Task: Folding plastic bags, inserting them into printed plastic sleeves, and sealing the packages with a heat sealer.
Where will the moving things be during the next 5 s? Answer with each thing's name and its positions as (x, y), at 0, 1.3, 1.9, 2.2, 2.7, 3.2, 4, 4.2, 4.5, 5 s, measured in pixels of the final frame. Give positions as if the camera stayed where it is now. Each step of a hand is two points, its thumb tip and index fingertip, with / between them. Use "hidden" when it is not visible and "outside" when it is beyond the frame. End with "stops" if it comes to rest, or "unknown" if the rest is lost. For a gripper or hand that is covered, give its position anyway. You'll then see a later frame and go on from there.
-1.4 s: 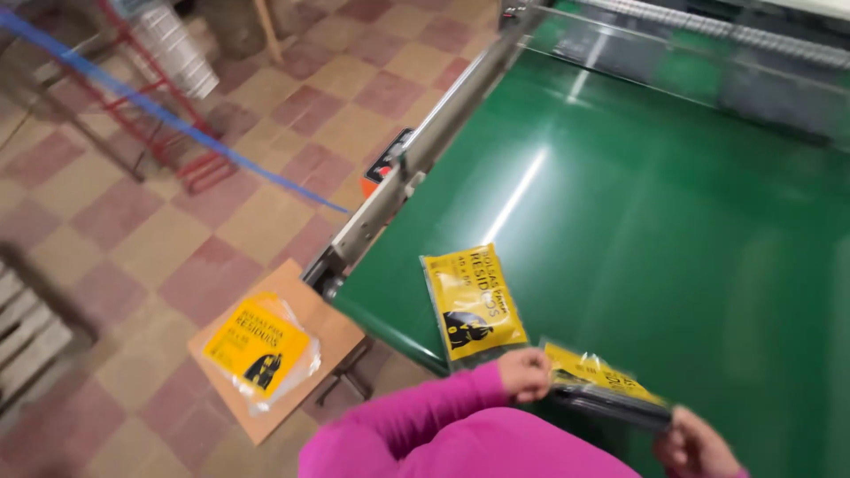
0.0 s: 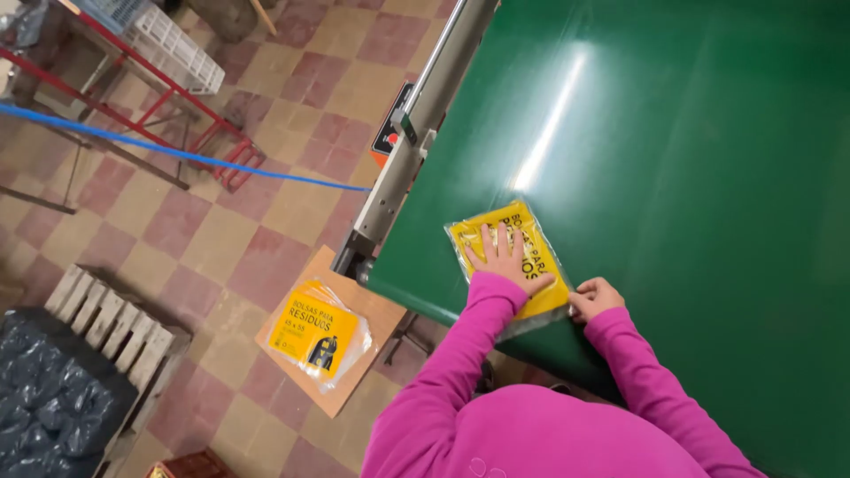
yellow pack of garbage bags: (521, 303) outside outside outside outside outside outside outside outside outside
yellow pack of garbage bags: (509, 262) outside outside outside outside outside outside outside outside outside
left hand: (553, 279)/(515, 228) outside outside outside outside outside outside outside outside outside
right hand: (573, 293)/(579, 293) outside outside outside outside outside outside outside outside outside

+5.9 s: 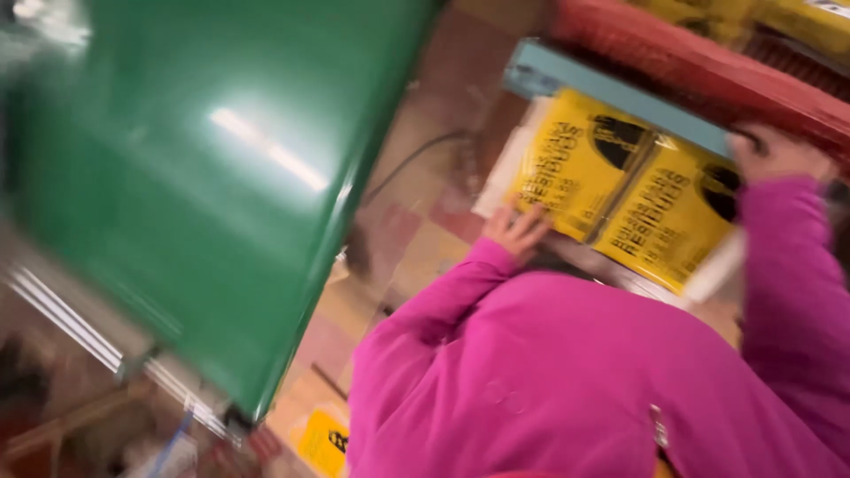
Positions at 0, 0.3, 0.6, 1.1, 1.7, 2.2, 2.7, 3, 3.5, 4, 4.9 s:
yellow pack of garbage bags: (667, 212) (667, 212) (667, 212) (667, 212) (667, 212) (678, 214) (626, 208) (604, 215) (837, 55) hidden hidden
yellow pack of garbage bags: (578, 163) (576, 158) (581, 170) (586, 172) (587, 167) (587, 170) (560, 175) (580, 206) (805, 54) hidden hidden
light blue heat sealer: (644, 106) (632, 97) (661, 124) (669, 128) (700, 124) (687, 130) stops
black plastic bags: hidden hidden hidden hidden hidden hidden hidden hidden (136, 50) (136, 50) (174, 214)
left hand: (535, 249)/(551, 216) (523, 239)/(543, 217) (528, 251)/(545, 227) (575, 174)/(551, 135) (582, 174)/(549, 131) (575, 131)/(564, 131) (580, 141)/(576, 135) (589, 203)/(582, 168) (543, 195)/(519, 141) (388, 238)/(346, 220) (267, 220)/(266, 209)
right hand: (739, 143)/(754, 129) (735, 139)/(744, 126) (728, 149)/(747, 139) (740, 147)/(756, 142) (776, 164)/(780, 161) (709, 216)/(726, 214) (656, 219)/(680, 200) (616, 230)/(711, 189) outside (689, 132)/(669, 115) (369, 132)/(355, 99)

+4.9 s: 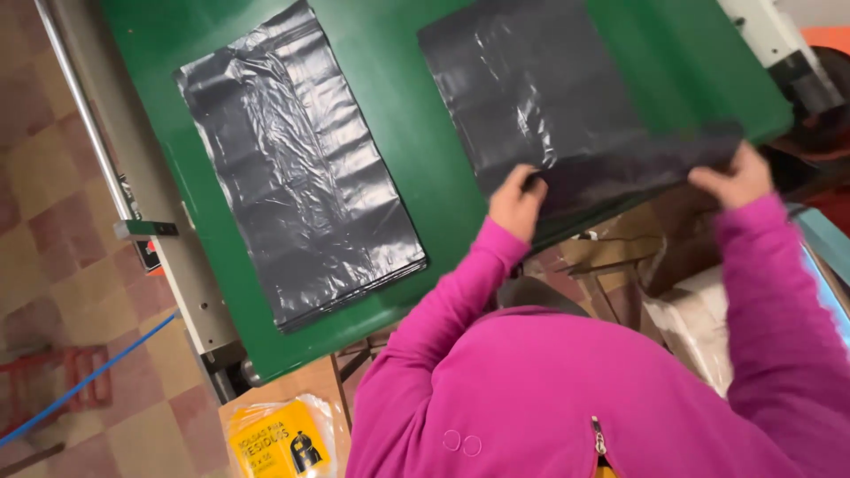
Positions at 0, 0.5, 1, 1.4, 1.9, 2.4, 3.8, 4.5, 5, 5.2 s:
black plastic bags: (558, 113) (572, 51) (570, 42) (573, 89) (599, 91) (582, 135) (552, 134) stops
black plastic bags: (300, 166) (300, 166) (300, 166) (300, 166) (300, 166) (300, 166) (338, 179) (368, 159) (369, 166) (367, 193)
left hand: (540, 179)/(533, 166) (455, 135)/(452, 136) (458, 133)/(456, 146) (450, 137)/(447, 139) (518, 197)/(512, 174) (510, 130)/(525, 160) (332, 326)/(321, 302) (282, 201)/(285, 198) (286, 201)/(285, 210) (292, 209)/(286, 211)
right hand: (691, 171)/(705, 135) (543, 1)/outside (552, 14)/outside (631, 145)/(617, 132) (569, 188)/(559, 153) (592, 207)/(583, 203) (437, 248)/(435, 249) unknown

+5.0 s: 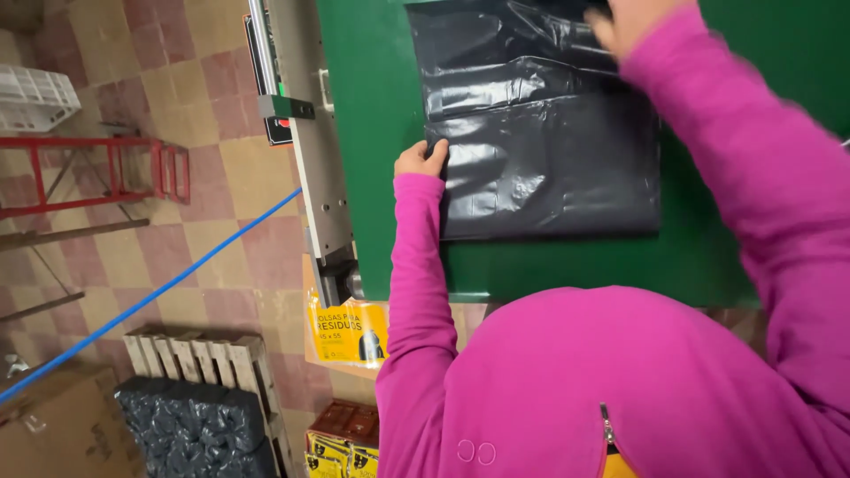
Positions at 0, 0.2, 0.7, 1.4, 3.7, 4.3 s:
black plastic bags: (542, 119) (534, 165) (534, 186) (613, 187) (598, 179) (648, 254)
yellow printed plastic sleeve: (351, 332) (351, 332) (351, 332) (351, 332) (334, 337) (496, 160)
left hand: (444, 141)/(435, 146) (440, 144)/(430, 139) (466, 261)/(454, 221) (546, 156)/(550, 180) (341, 338)/(349, 334) (546, 208)/(537, 204)

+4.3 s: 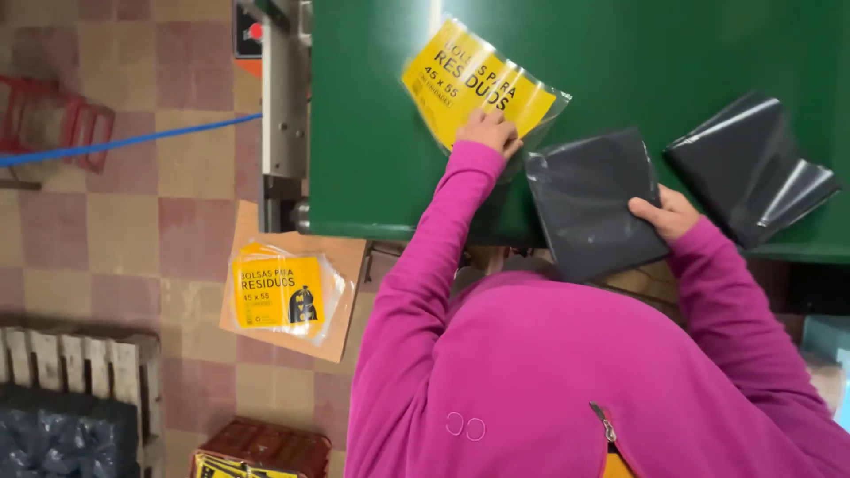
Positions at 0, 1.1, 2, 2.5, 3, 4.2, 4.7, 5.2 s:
black plastic bags: (752, 167) (752, 167) (752, 167) (752, 167) (752, 167) hidden hidden (744, 183)
black plastic bags: (598, 203) (515, 210) (515, 204) (529, 203) hidden hidden hidden hidden
yellow printed plastic sleeve: (481, 90) (487, 82) (489, 107) (516, 114) (512, 175) (439, 148) (469, 168) (469, 168)
yellow printed plastic sleeve: (279, 292) (279, 292) (279, 292) (279, 292) (279, 292) (274, 292) (278, 293) (349, 184)
left hand: (518, 144)/(511, 140) (535, 138)/(536, 133) (453, 183)/(452, 185) (473, 172)/(472, 179) (480, 231)/(477, 232) (336, 290)/(317, 285) (311, 285)/(307, 288) (439, 205)/(433, 198)
right hand: (633, 202)/(622, 190) (532, 201)/(542, 183) (557, 149)/(556, 157) (574, 165)/(571, 168) (583, 200)/(584, 204) (590, 106)/(588, 108) unknown

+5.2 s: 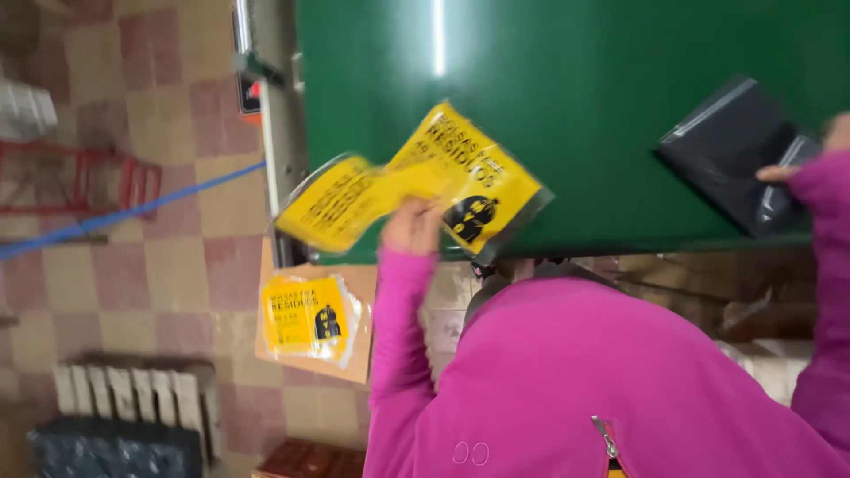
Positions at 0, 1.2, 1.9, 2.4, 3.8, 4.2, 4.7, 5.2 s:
black plastic bags: (741, 153) (620, 205) (613, 195) (645, 247) hidden hidden hidden hidden
yellow printed plastic sleeve: (467, 179) (467, 179) (467, 179) (467, 179) (467, 179) (469, 177) (556, 255) outside
yellow printed plastic sleeve: (352, 199) (637, 69) (619, 73) (639, 172) (450, 158) (462, 166) (559, 252) outside
left hand: (436, 209)/(431, 204) (657, 146)/(662, 114) (553, 156)/(544, 147) (574, 246)/(573, 238) (495, 173)/(444, 135) (502, 179)/(452, 135) (574, 283)/(557, 219) (765, 449)/(787, 431)
right hand: (787, 153)/(811, 139) (638, 226)/(651, 208) (665, 137)/(664, 141) (706, 226)/(702, 233) (531, 171)/(536, 169) (529, 190)/(533, 186) (585, 323)/(590, 309) outside

